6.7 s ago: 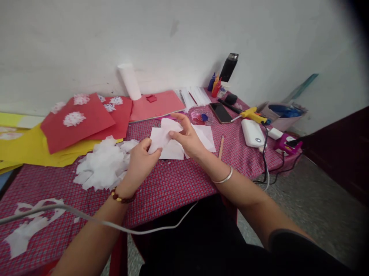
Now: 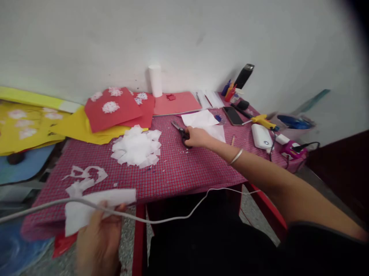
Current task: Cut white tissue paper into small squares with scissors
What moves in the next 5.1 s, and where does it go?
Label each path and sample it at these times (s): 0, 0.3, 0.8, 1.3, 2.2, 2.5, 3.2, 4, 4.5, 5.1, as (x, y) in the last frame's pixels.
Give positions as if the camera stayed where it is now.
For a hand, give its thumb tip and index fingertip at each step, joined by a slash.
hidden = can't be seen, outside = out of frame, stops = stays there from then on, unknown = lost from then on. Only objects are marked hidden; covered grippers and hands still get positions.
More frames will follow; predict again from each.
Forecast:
black-handled scissors: (183, 133) (195, 134) (205, 135) (200, 138) (199, 138) (199, 139) (199, 136) (198, 133) stops
folded white tissue paper: hidden (133, 142) (158, 122) (167, 126) (164, 126) (163, 123) (175, 134) (180, 130) (186, 131) (180, 135)
right hand: (186, 140)/(187, 132) (201, 140)/(192, 130) (225, 136)/(206, 134) (221, 137)/(199, 138) (219, 137)/(199, 144) (219, 137)/(199, 144) (213, 134)/(200, 145) (213, 135)/(196, 138) (214, 134)/(195, 137) (210, 134)/(198, 138)

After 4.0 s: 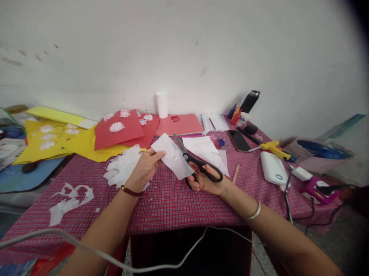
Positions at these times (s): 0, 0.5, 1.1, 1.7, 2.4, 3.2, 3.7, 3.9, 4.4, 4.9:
black-handled scissors: (191, 160) (193, 158) (191, 159) (186, 164) (198, 175) stops
folded white tissue paper: (172, 156) (178, 158) (172, 160) (160, 155) (173, 161) (183, 161) (178, 151) (178, 149) (179, 154) (180, 156)
left hand: (167, 152)/(166, 147) (175, 157)/(172, 158) (170, 155)/(168, 149) (161, 150)/(155, 149) (174, 163)/(172, 153) (176, 168)/(168, 165) (168, 152)/(166, 152) (169, 156)/(166, 153) (162, 155)/(160, 154) (162, 154)/(158, 160)
right hand: (205, 165)/(189, 166) (205, 164)/(187, 164) (202, 164)/(190, 166) (189, 164)/(186, 158) (179, 156)/(181, 157) (192, 148)/(197, 148) (190, 148)/(193, 150) (191, 149)/(192, 150) (197, 150)/(197, 150) (197, 154)/(198, 155)

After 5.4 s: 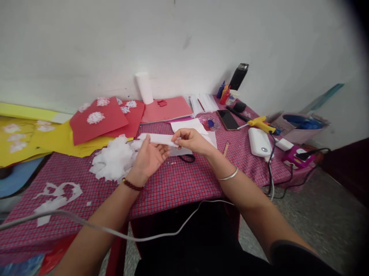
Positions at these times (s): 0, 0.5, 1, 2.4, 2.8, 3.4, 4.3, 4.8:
black-handled scissors: (187, 158) (187, 158) (185, 157) (174, 143) (163, 156) (163, 153) stops
folded white tissue paper: (159, 140) (141, 137) (139, 138) (118, 136) (112, 134) (117, 133) (122, 135) (129, 142)
left hand: (151, 131)/(160, 137) (147, 137)/(141, 137) (148, 138)/(140, 142) (122, 132)/(115, 137) (113, 131)/(109, 134) (125, 133)/(119, 132) (141, 141)/(136, 122) (149, 151)/(150, 131)
right hand: (173, 143)/(173, 141) (184, 146)/(182, 145) (189, 158)/(191, 155) (176, 152)/(173, 140) (175, 161)/(159, 154) (176, 156)/(160, 154) (174, 154)/(160, 157) (174, 153)/(159, 158)

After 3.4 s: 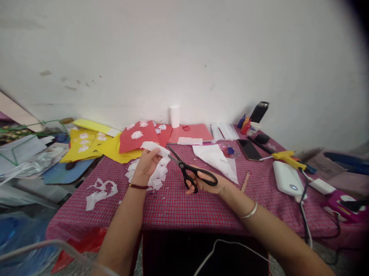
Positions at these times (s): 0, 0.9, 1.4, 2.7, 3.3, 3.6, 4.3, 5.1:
black-handled scissors: (187, 169) (186, 169) (186, 169) (186, 169) (187, 167) (187, 166) (188, 165) (192, 161)
folded white tissue paper: (155, 148) (158, 150) (162, 156) (166, 156) (166, 153) (171, 158) (176, 160) (176, 160)
left hand: (161, 148)/(156, 147) (170, 157)/(168, 142) (175, 166)/(178, 150) (162, 148)/(161, 151) (167, 152)/(165, 150) (173, 156)/(172, 153) (178, 158)/(176, 157) (177, 154)/(176, 155)
right hand: (198, 174)/(184, 170) (197, 171)/(183, 173) (197, 171)/(183, 173) (197, 173)/(185, 173) (197, 171)/(186, 171) (197, 170)/(186, 171) (194, 170)/(186, 172) (199, 166)/(189, 165)

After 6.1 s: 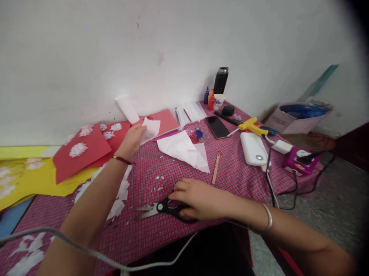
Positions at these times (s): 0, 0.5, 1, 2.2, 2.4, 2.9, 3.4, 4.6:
black-handled scissors: (165, 207) (167, 208) (167, 208) (167, 208) (167, 208) (164, 206) (171, 195) (145, 189)
white tissue paper strip: (150, 129) (142, 185) (145, 166) (137, 172) (136, 173) (110, 173) (92, 171) (92, 175)
left hand: (148, 128)/(147, 131) (144, 172)/(146, 174) (136, 174)/(136, 165) (138, 164)/(144, 165) (141, 168)/(138, 169) (117, 166)/(109, 171) (97, 165)/(89, 171) (107, 172)/(98, 169)
right hand: (179, 212)/(169, 203) (150, 176)/(152, 174) (159, 161)/(165, 161) (161, 169)/(155, 168) (162, 170)/(154, 170) (181, 213)/(167, 199) (174, 211)/(165, 192) (152, 199)/(150, 195)

